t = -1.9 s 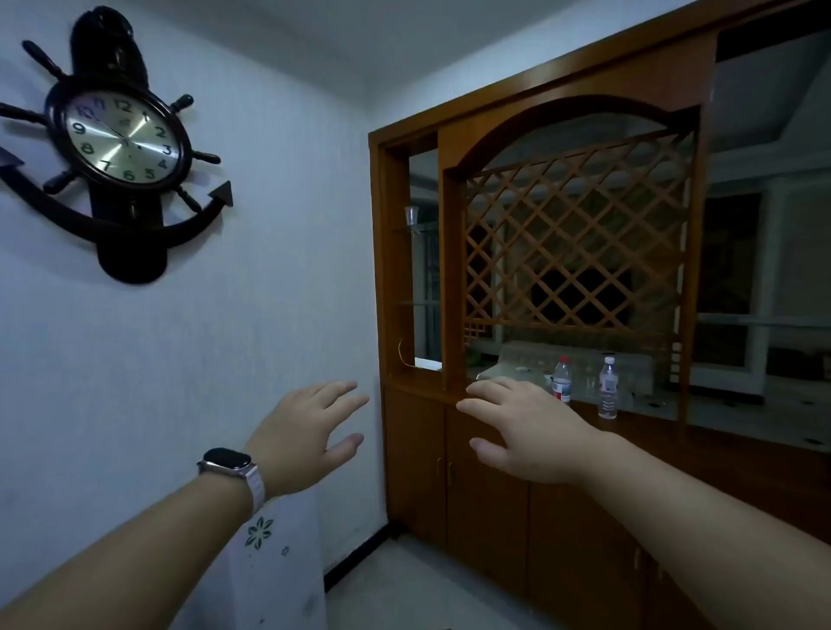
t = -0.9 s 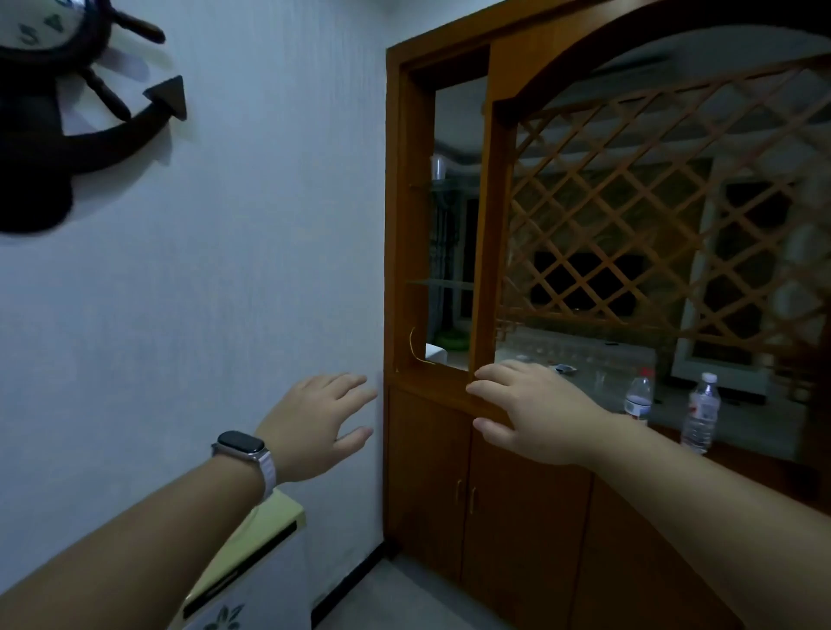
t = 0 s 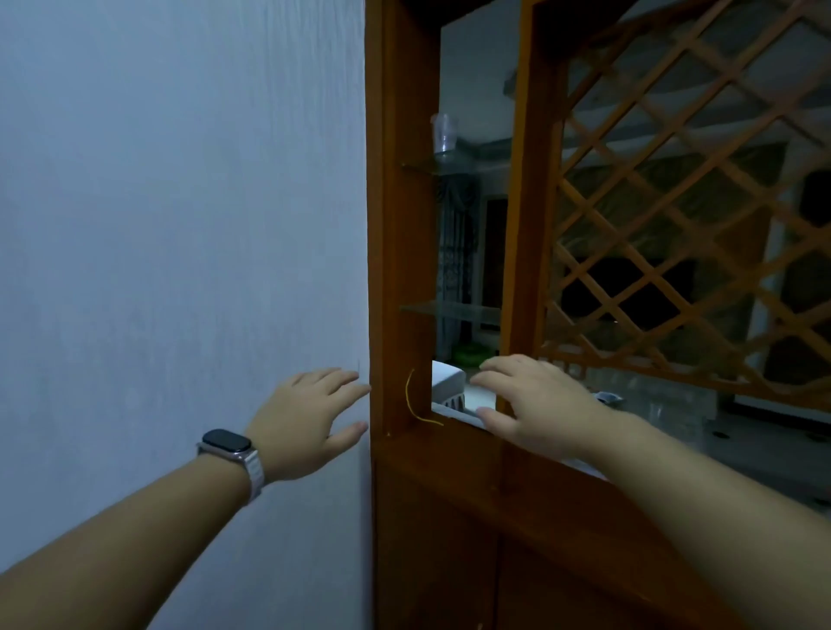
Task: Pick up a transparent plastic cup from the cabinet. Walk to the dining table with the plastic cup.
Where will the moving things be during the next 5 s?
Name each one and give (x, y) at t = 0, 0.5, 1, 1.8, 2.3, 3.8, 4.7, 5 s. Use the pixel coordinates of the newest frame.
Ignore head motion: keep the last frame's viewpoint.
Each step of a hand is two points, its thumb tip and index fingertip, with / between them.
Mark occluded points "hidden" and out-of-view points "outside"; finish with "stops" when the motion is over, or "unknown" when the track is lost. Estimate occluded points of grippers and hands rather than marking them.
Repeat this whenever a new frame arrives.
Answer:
transparent plastic cup: (444, 132) (444, 132) (444, 132) (444, 132) (442, 132) (366, 307) (406, 429) (372, 451)
left hand: (365, 421)/(364, 388) (377, 353)/(378, 336) (381, 262)/(384, 248) (428, 142)/(424, 123) (436, 123)/(438, 127) (366, 312)/(363, 291) (414, 436)/(399, 412) (384, 459)/(362, 434)
right hand: (475, 407)/(467, 378) (438, 354)/(437, 336) (417, 263)/(420, 246) (442, 129)/(452, 119) (439, 133)/(456, 137) (366, 323)/(367, 308) (411, 444)/(398, 427) (381, 466)/(366, 450)

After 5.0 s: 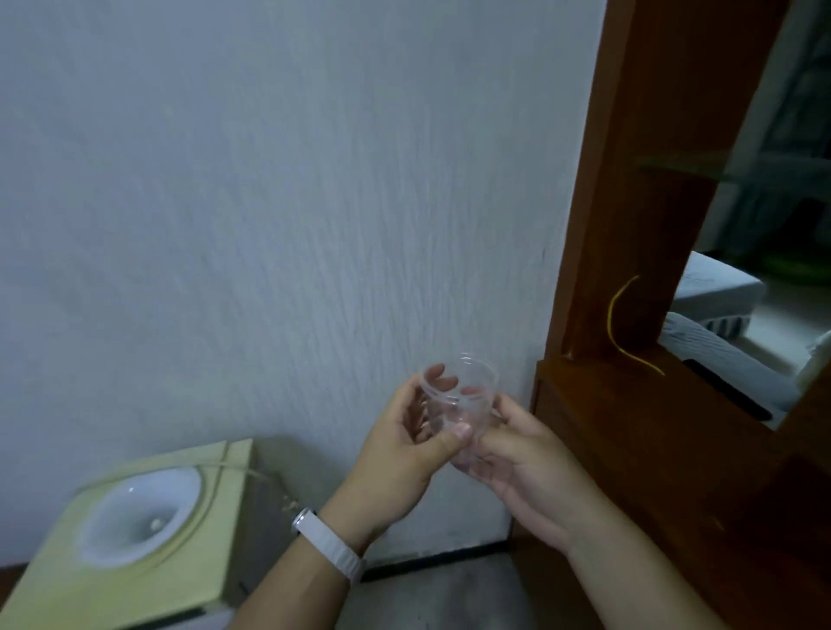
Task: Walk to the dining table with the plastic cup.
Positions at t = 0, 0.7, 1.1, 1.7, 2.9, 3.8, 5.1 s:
transparent plastic cup: (458, 407) outside hidden hidden hidden hidden hidden
left hand: (468, 430)/(448, 375) outside unknown
right hand: (461, 438)/(451, 400) outside unknown

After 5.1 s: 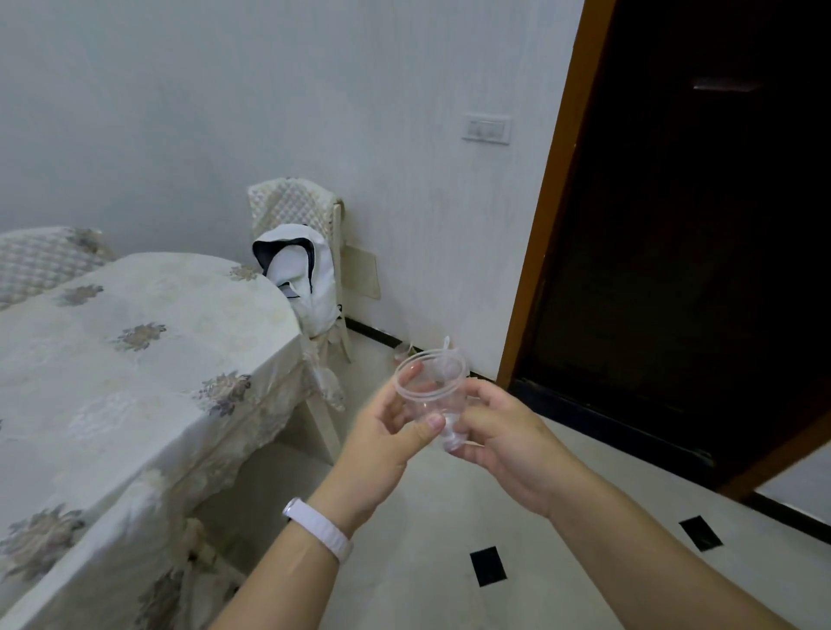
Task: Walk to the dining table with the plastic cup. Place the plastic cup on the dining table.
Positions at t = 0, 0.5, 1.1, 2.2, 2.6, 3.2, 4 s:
transparent plastic cup: (434, 396) (400, 285) (325, 242) (189, 223) (167, 242) (161, 275) (171, 308)
left hand: (443, 422)/(437, 368) (408, 299)/(390, 272) (334, 254)/(319, 231) (198, 230)/(176, 220) (182, 237)/(153, 241) (175, 272)/(150, 279) (183, 302)/(159, 300)
right hand: (450, 423)/(440, 386) (416, 296)/(401, 288) (341, 246)/(326, 246) (199, 212)/(191, 226) (182, 240)/(169, 246) (184, 278)/(163, 270) (191, 306)/(174, 313)

